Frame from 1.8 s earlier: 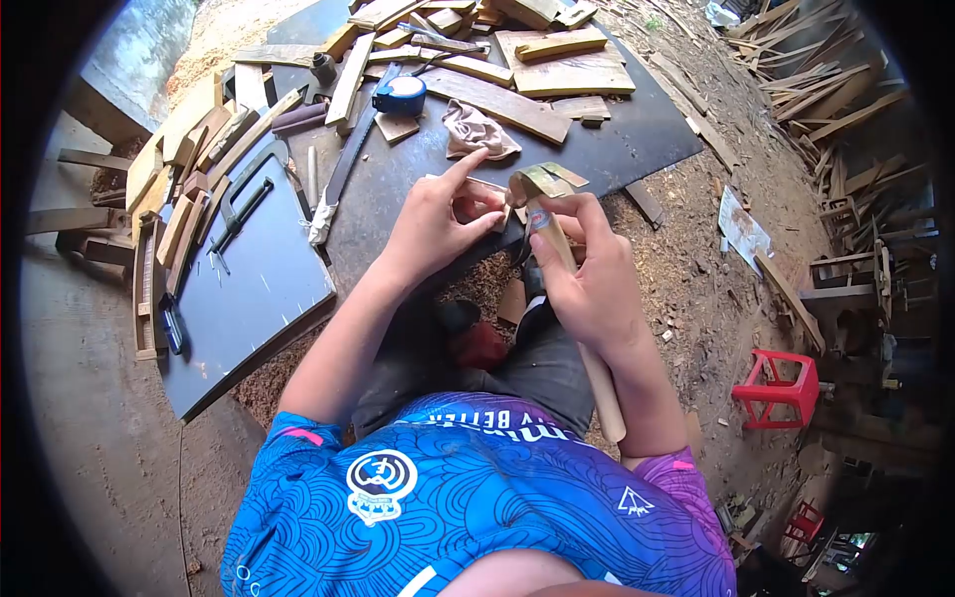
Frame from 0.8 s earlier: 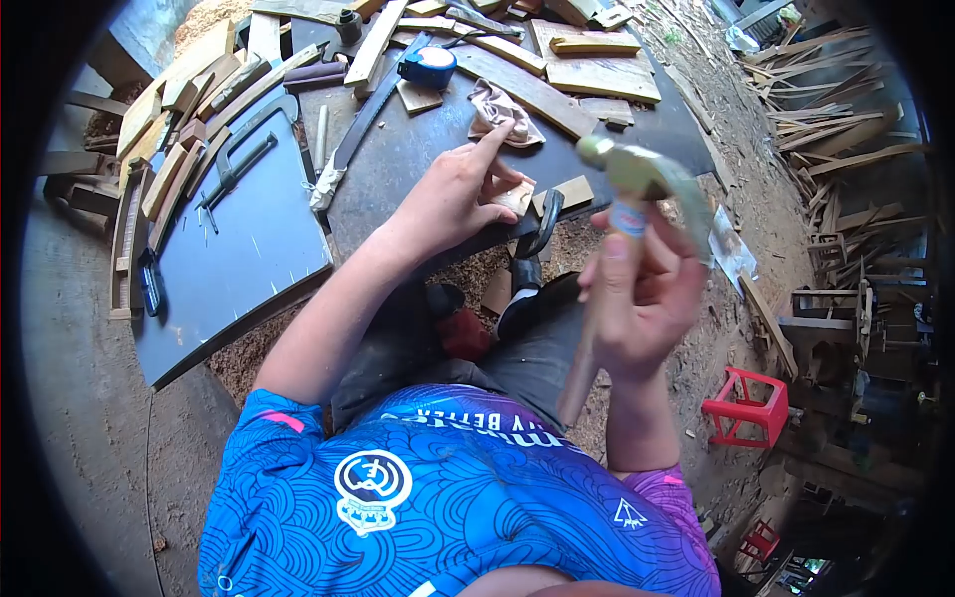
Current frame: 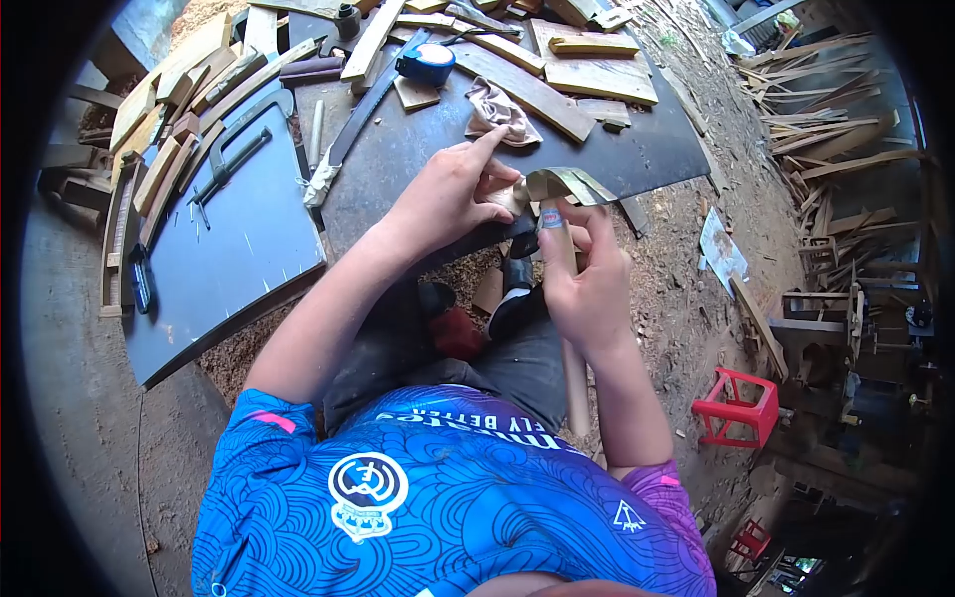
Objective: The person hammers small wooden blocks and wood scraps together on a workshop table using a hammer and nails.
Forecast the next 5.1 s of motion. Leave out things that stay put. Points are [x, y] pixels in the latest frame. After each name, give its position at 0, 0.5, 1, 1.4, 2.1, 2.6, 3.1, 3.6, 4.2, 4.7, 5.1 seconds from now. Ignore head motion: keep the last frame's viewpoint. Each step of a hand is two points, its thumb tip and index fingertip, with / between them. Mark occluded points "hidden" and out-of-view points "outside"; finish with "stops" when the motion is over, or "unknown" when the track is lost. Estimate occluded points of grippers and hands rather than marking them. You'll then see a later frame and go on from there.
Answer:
claw hammer with wooden handle: [557, 246] [596, 247] [552, 304] [554, 326] [565, 335] [562, 331] [568, 331] [617, 296] [546, 180] [513, 173] [497, 211]
thick wooden block with holes: [501, 199] [507, 198] [482, 185] [482, 185] [470, 154] [464, 151] [451, 139] [462, 139] [456, 148] [456, 140] [451, 151]
small thin wooden slat: hidden hidden [505, 168] [505, 168] [480, 130] [474, 127] [471, 119] [487, 153] [478, 173] hidden hidden
left hand: [507, 212]/[512, 123] [505, 214]/[507, 126] [461, 193]/[467, 88] [357, 191]/[354, 158] [442, 176]/[432, 141] [435, 173]/[427, 138] [420, 165]/[442, 111] [482, 175]/[483, 95] [460, 197]/[480, 149] [462, 200]/[491, 123] [465, 176]/[467, 164]
right hand: [556, 237]/[570, 205] [576, 244]/[605, 207] [546, 322]/[568, 276] [540, 335]/[545, 313] [555, 309]/[550, 298] [550, 309]/[545, 298] [568, 311]/[561, 300] [610, 285]/[614, 259] [524, 185]/[545, 154] [505, 201]/[522, 163] [473, 228]/[474, 218]

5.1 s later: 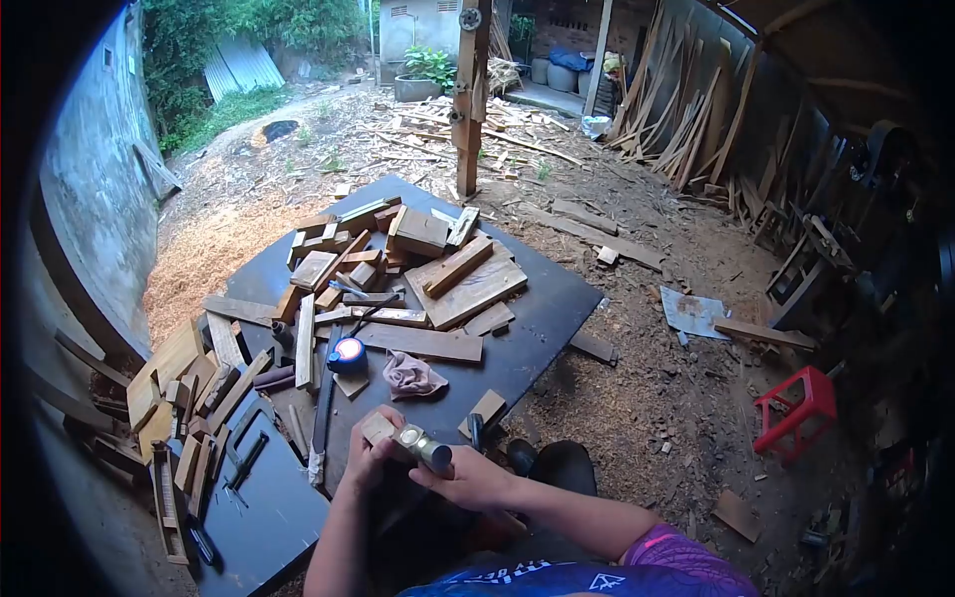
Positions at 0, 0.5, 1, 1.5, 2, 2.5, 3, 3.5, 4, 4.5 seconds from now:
claw hammer with wooden handle: [428, 454] [428, 457] [421, 464] [450, 475] [457, 460] [466, 444] [456, 462] [455, 479] [433, 470] [426, 469]
thick wooden block with holes: [378, 430] [380, 429] [379, 429] [385, 426] [373, 413] [382, 420] [383, 420] [386, 428] [365, 408] [359, 407]
left hand: [392, 444]/[399, 427] [389, 445]/[398, 427] [387, 454]/[395, 423] [387, 451]/[400, 428] [365, 427]/[394, 419] [378, 446]/[399, 420] [376, 446]/[400, 423] [378, 440]/[399, 425] [345, 413]/[388, 414] [354, 420]/[360, 387]
right hand: [414, 473]/[418, 463] [424, 467]/[432, 466] [423, 474]/[430, 470] [451, 510]/[462, 499] [442, 494]/[456, 497] [464, 503]/[486, 513] [476, 507]/[495, 512] [470, 514]/[480, 517] [454, 504]/[466, 507] [449, 506]/[462, 509]

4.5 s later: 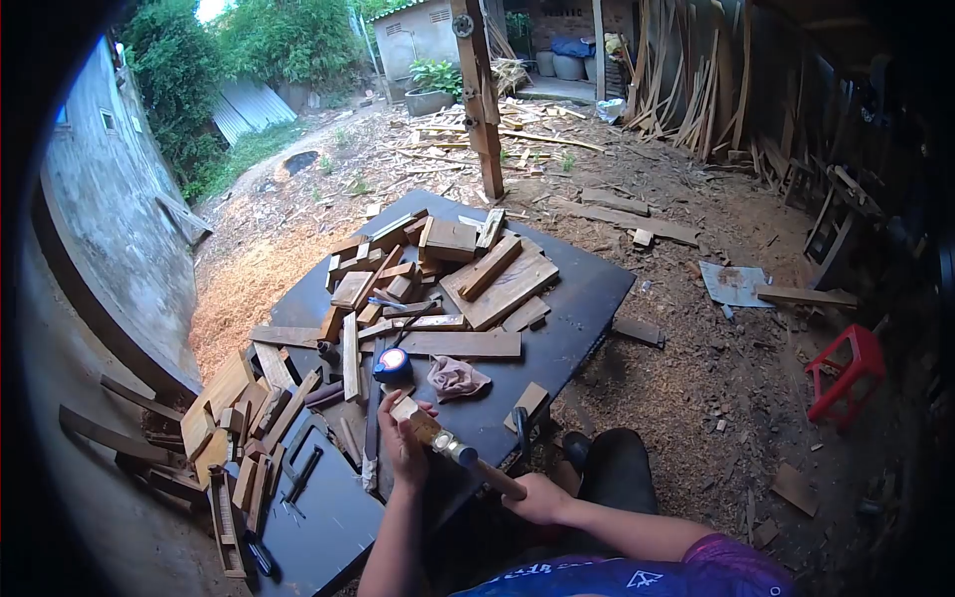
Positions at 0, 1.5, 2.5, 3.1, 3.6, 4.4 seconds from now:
claw hammer with wooden handle: [476, 466] [480, 429] [497, 434] [492, 441] [492, 446] [507, 451]
thick wooden block with holes: [406, 412] [416, 405] [421, 389] [434, 407] stops
small thin wooden slat: hidden [434, 421] [433, 420] [404, 424] [392, 436] [459, 444]
left hand: [400, 423]/[405, 393] [373, 393]/[404, 391] [426, 440]/[417, 415] [423, 424]/[401, 427] [376, 431]/[404, 417] [462, 455]/[451, 436]
right hand: [500, 500]/[513, 503] [485, 486]/[504, 491] [493, 488]/[518, 494] [490, 487]/[512, 489] [499, 491]/[514, 497] [533, 488]/[511, 431]

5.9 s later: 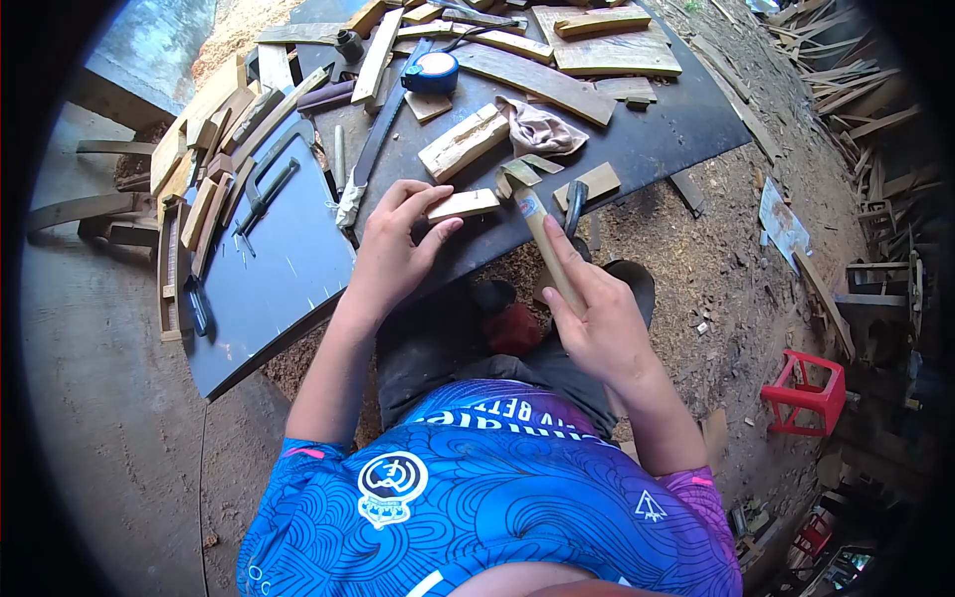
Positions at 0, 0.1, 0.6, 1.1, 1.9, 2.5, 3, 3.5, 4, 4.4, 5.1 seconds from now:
claw hammer with wooden handle: [543, 234] [540, 236] [525, 239] [606, 182] [503, 238] [501, 226] [492, 227] [500, 225] [479, 241] stops
small thin wooden slat: [463, 204] [462, 207] [456, 201] [487, 202] [472, 203] [470, 203] [468, 203] [465, 202] [457, 216] stops
left hand: [455, 226]/[450, 189] [452, 229]/[449, 193] [450, 218]/[441, 180] [471, 224]/[465, 184] [467, 227]/[435, 170] [469, 226]/[439, 177] [469, 225]/[440, 176] [468, 226]/[433, 174] [464, 225]/[424, 168] [464, 226]/[423, 168] [466, 228]/[431, 172]
right hand: [553, 295]/[553, 217] [549, 295]/[550, 215] [531, 306]/[540, 218] [550, 232]/[578, 194] [516, 291]/[511, 218] [515, 289]/[511, 214] [513, 286]/[507, 212] [509, 288]/[508, 211] [499, 299]/[488, 229] [497, 302]/[489, 232] [505, 294]/[494, 225]

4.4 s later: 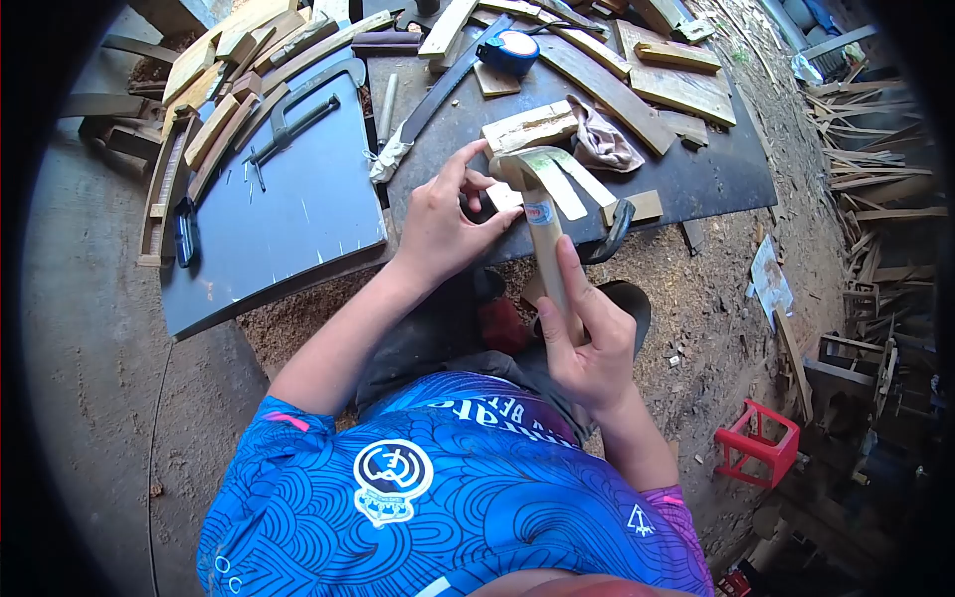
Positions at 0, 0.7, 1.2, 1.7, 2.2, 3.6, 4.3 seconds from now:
claw hammer with wooden handle: [546, 239] [541, 235] [568, 235] [563, 231] [563, 231] [554, 240] [562, 234]
left hand: [512, 215]/[485, 144] [513, 217]/[493, 151] [512, 219]/[498, 157] [513, 219]/[500, 159] [510, 219]/[496, 154] [510, 220]/[493, 191] [509, 217]/[491, 196]
right hand: [540, 302]/[558, 232] [547, 296]/[560, 226] [560, 300]/[579, 228] [567, 295]/[583, 225] [555, 292]/[578, 222] [556, 295]/[573, 231] [569, 292]/[585, 222]

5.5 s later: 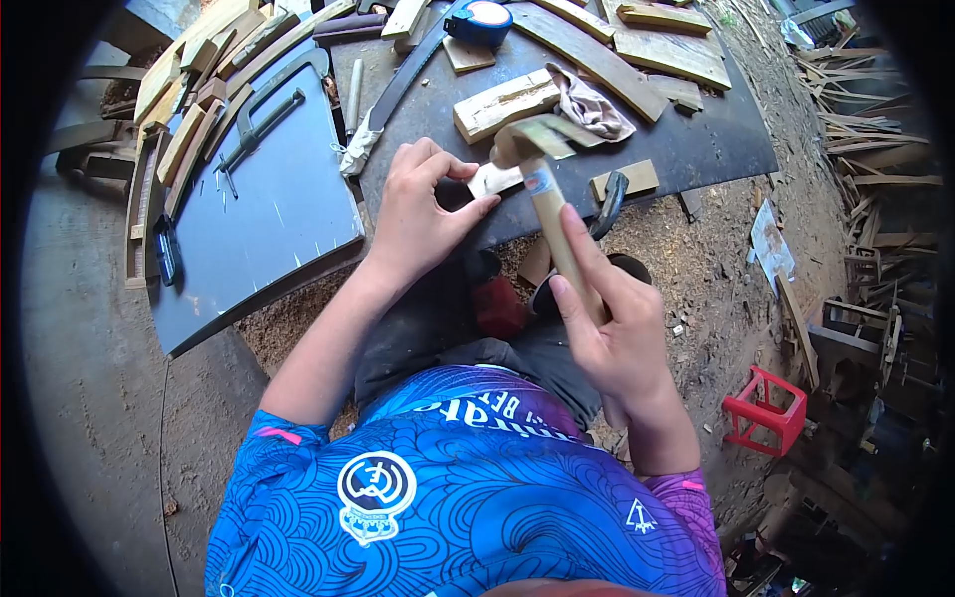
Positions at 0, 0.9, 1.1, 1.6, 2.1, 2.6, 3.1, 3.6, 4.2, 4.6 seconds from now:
claw hammer with wooden handle: [551, 213] [532, 218] [549, 215] [536, 222] [641, 175] [576, 175] [599, 155] [625, 152] [624, 146] [625, 140]
small thin wooden slat: [497, 179] [500, 177] [496, 179] [501, 176] [510, 183] [515, 190] [512, 189] [521, 179] [529, 182] [538, 178]
left hand: [489, 201]/[466, 177] [488, 199]/[462, 179] [486, 201]/[460, 181] [487, 200]/[463, 180] [491, 199]/[488, 172] [487, 200]/[486, 173] [492, 199]/[484, 172] [498, 199]/[493, 168] [523, 198]/[518, 155] [523, 184]/[524, 177]
right hand: [559, 283]/[569, 202] [546, 283]/[555, 208] [548, 287]/[563, 207] [545, 288]/[555, 213] [609, 266]/[655, 195] [635, 206]/[608, 171] [660, 139]/[654, 140] [656, 175]/[654, 164] [665, 190]/[648, 168] [661, 189]/[643, 164]

